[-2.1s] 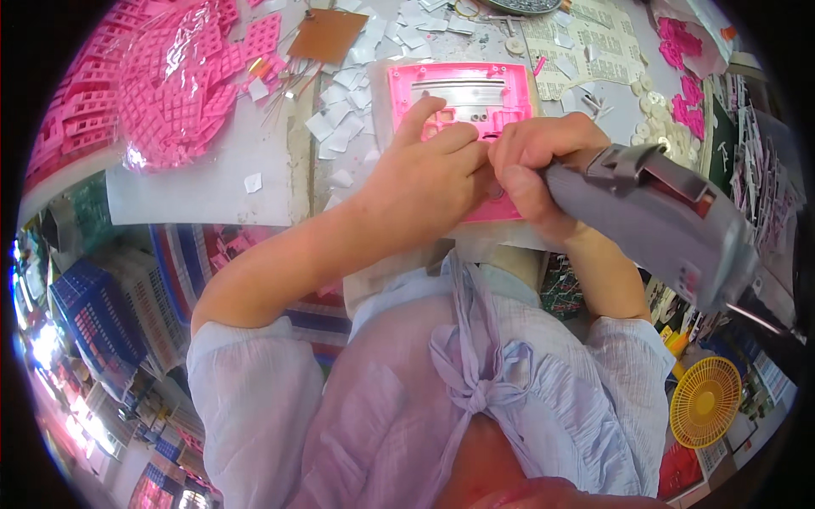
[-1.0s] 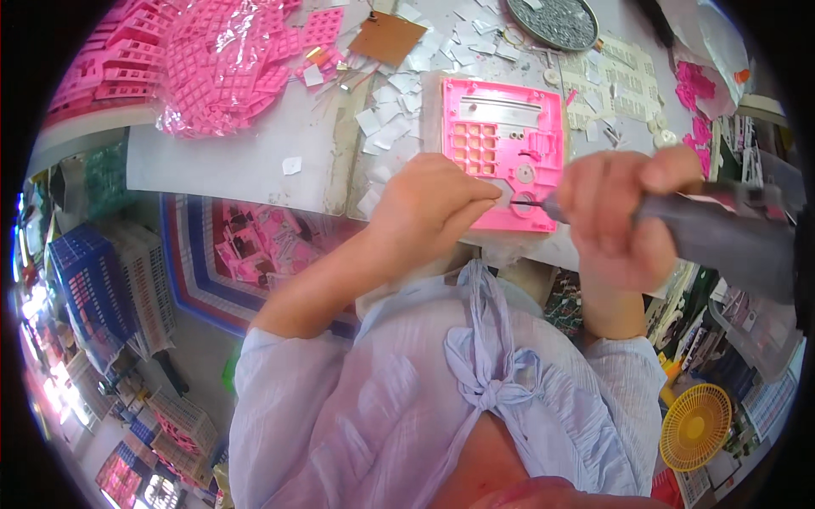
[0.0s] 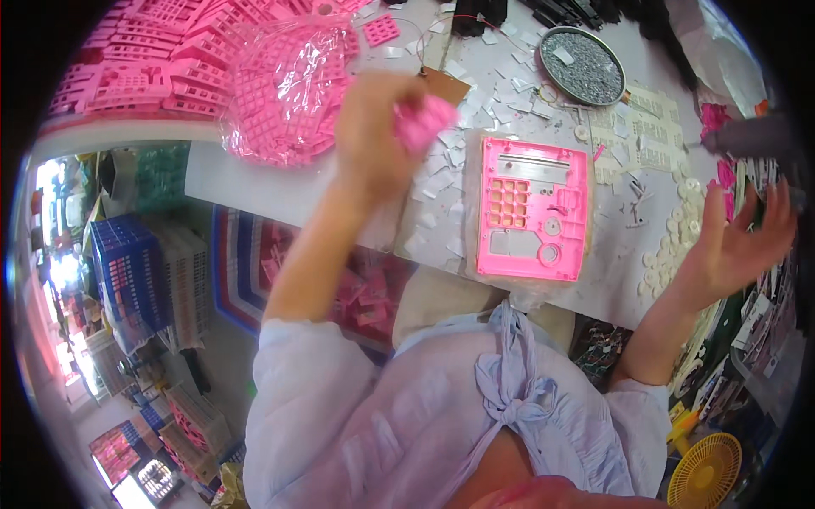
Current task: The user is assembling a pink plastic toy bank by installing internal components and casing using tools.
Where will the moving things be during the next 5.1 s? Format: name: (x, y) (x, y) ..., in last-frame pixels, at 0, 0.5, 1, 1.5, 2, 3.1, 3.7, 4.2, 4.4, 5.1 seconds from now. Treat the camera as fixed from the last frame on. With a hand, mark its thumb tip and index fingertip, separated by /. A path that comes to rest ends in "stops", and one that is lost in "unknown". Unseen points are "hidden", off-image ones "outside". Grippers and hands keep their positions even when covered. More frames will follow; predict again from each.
pink keypad button piece: (424, 122) (519, 262) (465, 300) (473, 319) (517, 225) hidden (505, 201) stops
brown circuit board with wires: (443, 87) (443, 87) (443, 87) (443, 87) (443, 87) (442, 97) (459, 150) (407, 171) (414, 175) (434, 213)
left hand: (443, 118)/(423, 94) (504, 262)/(501, 239) (417, 256)/(413, 239) (465, 324)/(465, 309) (469, 277)/(476, 266) (450, 110)/(418, 87) (398, 197)/(395, 159) (412, 189)/(406, 144) (412, 188)/(425, 159) (432, 223)/(446, 197)
right hand: (712, 182)/(764, 173) (532, 288)/(534, 250) (551, 275)/(546, 247) (554, 294)/(551, 274) (519, 232)/(512, 209) (495, 295)/(497, 202) (504, 116)/(467, 118) (537, 148)/(519, 134) (510, 121)/(496, 118) (619, 322)/(616, 299)

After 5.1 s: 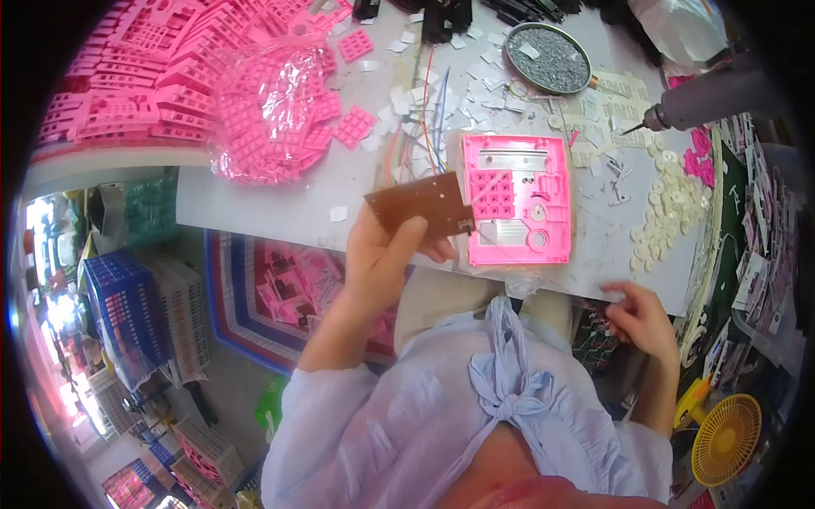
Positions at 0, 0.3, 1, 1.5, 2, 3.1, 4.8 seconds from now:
grey electric screwdriver: (713, 95) (713, 95) (713, 95) (713, 95) (713, 95) hidden (710, 55)
brown circuit board with wires: (420, 209) (517, 256) (521, 286) (501, 215) (493, 194) stops
left hand: (419, 220)/(430, 194) (498, 264)/(506, 249) (502, 293)/(509, 284) (486, 309)/(493, 256) (451, 295)/(462, 259) (483, 254)/(490, 217) (479, 216)/(482, 212)
right hand: (616, 298)/(609, 276) (586, 320)/(612, 250) (551, 322)/(539, 276) (517, 187)/(498, 177) (494, 171)/(477, 162) (504, 252)/(501, 205) (719, 51)/(705, 27)

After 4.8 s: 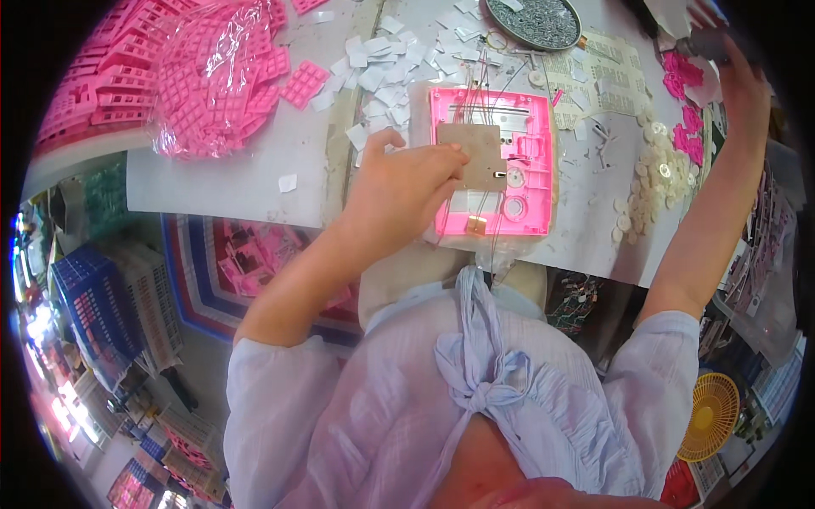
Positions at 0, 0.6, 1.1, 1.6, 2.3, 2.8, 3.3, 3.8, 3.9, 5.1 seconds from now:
grey electric screwdriver: (719, 46) (636, 183) (613, 215) (683, 203) (715, 175) (660, 147) (661, 140) (635, 125) (625, 111) (654, 38)
brown circuit board with wires: (470, 157) (460, 154) (454, 151) (462, 151) stops
left hand: (450, 181)/(453, 177) (449, 181)/(454, 175) (455, 182)/(458, 173) (478, 183)/(484, 179) (510, 11)/(502, 10) (516, 29)/(501, 29) (462, 161)/(465, 156) (443, 161)/(436, 133) (425, 153)/(410, 121) (464, 239)/(465, 232)

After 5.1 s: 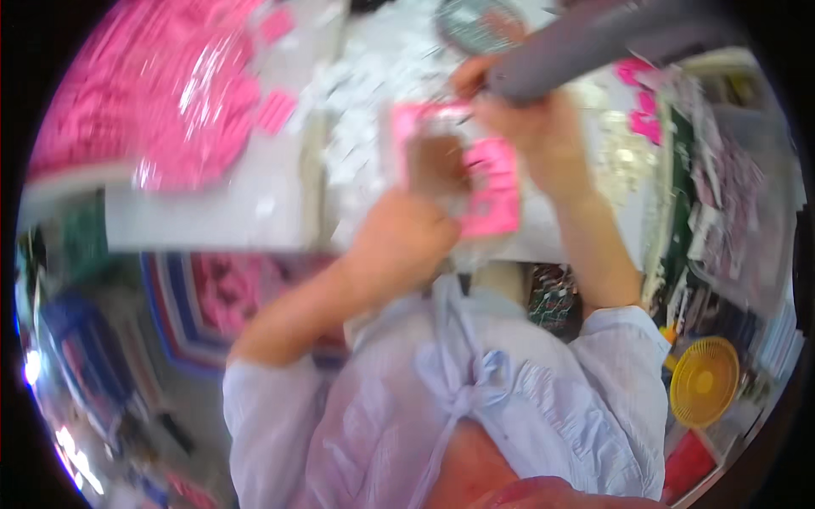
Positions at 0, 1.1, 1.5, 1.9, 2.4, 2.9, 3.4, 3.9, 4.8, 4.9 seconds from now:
left hand: (440, 245)/(440, 237) (432, 204)/(433, 194) (440, 200)/(435, 193) (431, 200)/(428, 192) (440, 199)/(443, 193) (434, 189)/(436, 187) (426, 205)/(432, 195) (383, 222)/(369, 205) (400, 144)/(408, 135) (392, 144)/(402, 129)
right hand: (467, 106)/(472, 75) (458, 193)/(460, 188) (456, 197)/(458, 189) (458, 191)/(462, 184) (459, 195)/(456, 180) (449, 218)/(447, 206) (447, 224)/(443, 210) (471, 236)/(442, 218) (454, 247)/(428, 210) (459, 248)/(429, 213)

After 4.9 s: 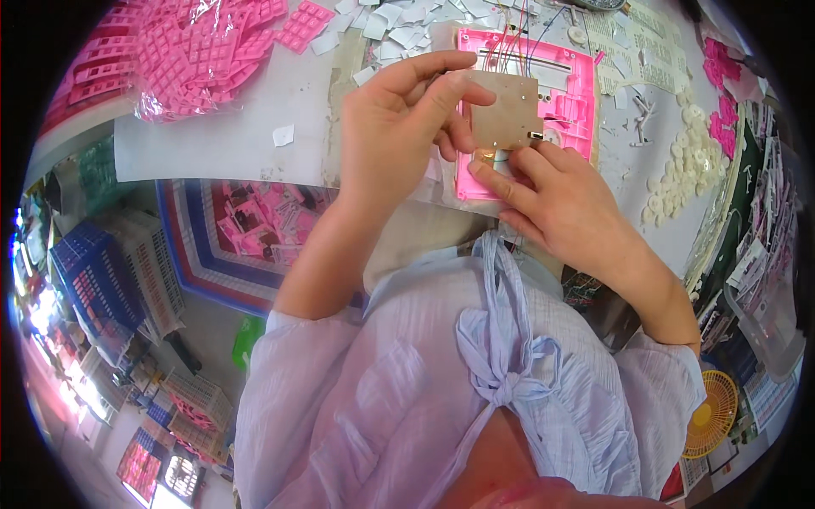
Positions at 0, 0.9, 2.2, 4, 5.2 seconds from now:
left hand: (456, 73)/(469, 57) (546, 187)/(569, 139) (505, 210)/(513, 201) (517, 156)/(536, 129) (512, 76)/(514, 69)
right hand: (510, 211)/(484, 165) (577, 196)/(582, 173) (580, 200)/(583, 183) (516, 59)/(541, 64) (558, 66)/(555, 54)

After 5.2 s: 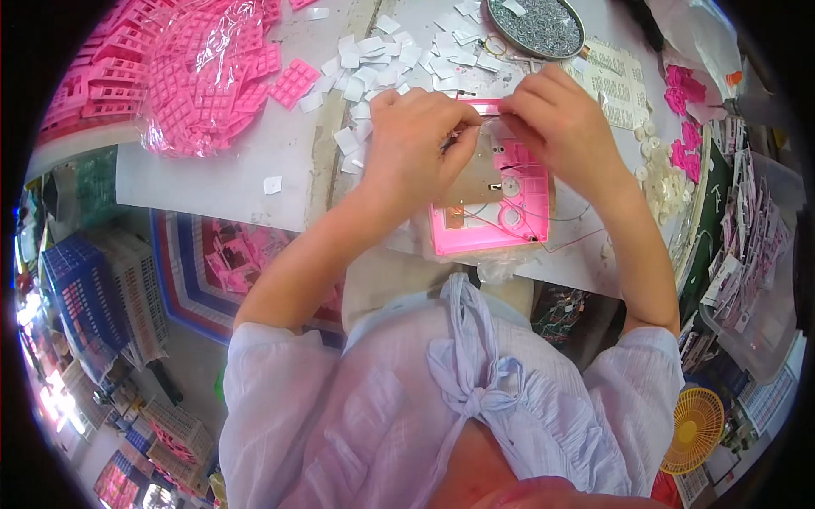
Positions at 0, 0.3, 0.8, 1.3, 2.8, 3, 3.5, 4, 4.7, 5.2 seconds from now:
left hand: (470, 133)/(471, 126) (474, 131)/(473, 126) (484, 153)/(488, 144) (471, 129)/(479, 121) (487, 139)/(489, 127) (488, 138)/(490, 127) (448, 78)/(430, 71) (469, 120)/(467, 113) (453, 145)/(452, 139) (443, 141)/(446, 133)
right hand: (511, 121)/(509, 109) (513, 176)/(512, 167) (513, 184)/(512, 171) (523, 165)/(518, 152) (524, 171)/(512, 159) (522, 169)/(509, 154) (512, 171)/(502, 144) (489, 119)/(491, 105) outside (540, 131)/(526, 135)

